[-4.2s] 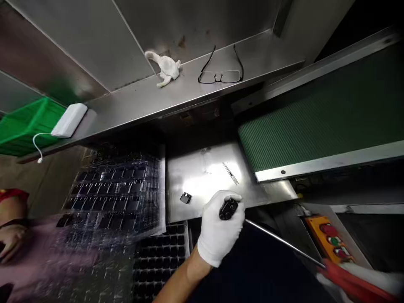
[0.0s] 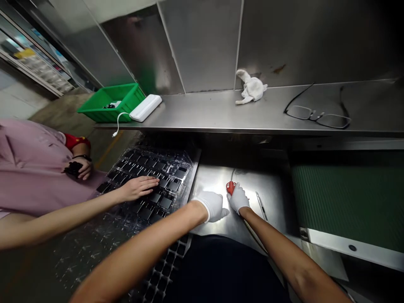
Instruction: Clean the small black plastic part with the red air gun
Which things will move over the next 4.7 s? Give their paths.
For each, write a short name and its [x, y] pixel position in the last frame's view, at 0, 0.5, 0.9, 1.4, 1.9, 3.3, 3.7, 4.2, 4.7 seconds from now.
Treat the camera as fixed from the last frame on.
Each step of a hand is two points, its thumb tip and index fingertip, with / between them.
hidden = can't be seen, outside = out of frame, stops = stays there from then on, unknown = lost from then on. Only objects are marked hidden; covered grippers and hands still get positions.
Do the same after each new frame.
small black plastic part: hidden [208, 210] [217, 227] [206, 243] [212, 239] [224, 227] stops
left hand: [229, 210]/[217, 203] [219, 212]/[214, 209] [222, 244]/[221, 218] [213, 255]/[212, 227] [221, 248]/[219, 224] [236, 238]/[230, 213] [235, 238]/[229, 212] [233, 233]/[229, 210] [232, 235]/[228, 212]
right hand: [229, 193]/[234, 187] [262, 210]/[263, 206] unknown

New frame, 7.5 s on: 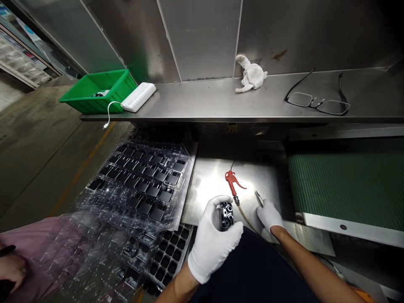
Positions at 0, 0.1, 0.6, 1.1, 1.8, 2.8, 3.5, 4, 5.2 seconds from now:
small black plastic part: [226, 215] [226, 215] [225, 217] [223, 216] [219, 210] [216, 213] [228, 217] [227, 214] [220, 214]
left hand: [239, 225]/[233, 200] [239, 225]/[232, 201] [235, 221]/[230, 202] [234, 220]/[229, 201] [232, 210]/[230, 199] [206, 220]/[227, 199] [249, 236]/[235, 209] [238, 225]/[235, 216] [235, 230]/[235, 209]

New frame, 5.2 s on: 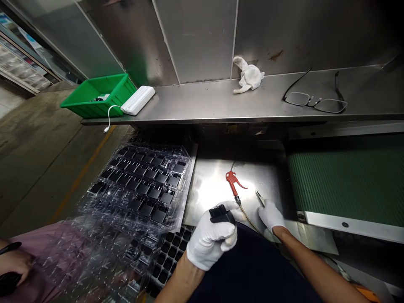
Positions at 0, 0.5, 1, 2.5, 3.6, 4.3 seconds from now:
small black plastic part: [222, 215] [221, 213] [223, 220] stops
left hand: [236, 230]/[236, 209] [239, 228]/[232, 207] [244, 224]/[237, 210] [241, 222]/[238, 212] [240, 222]/[238, 212] [238, 221]/[238, 213]

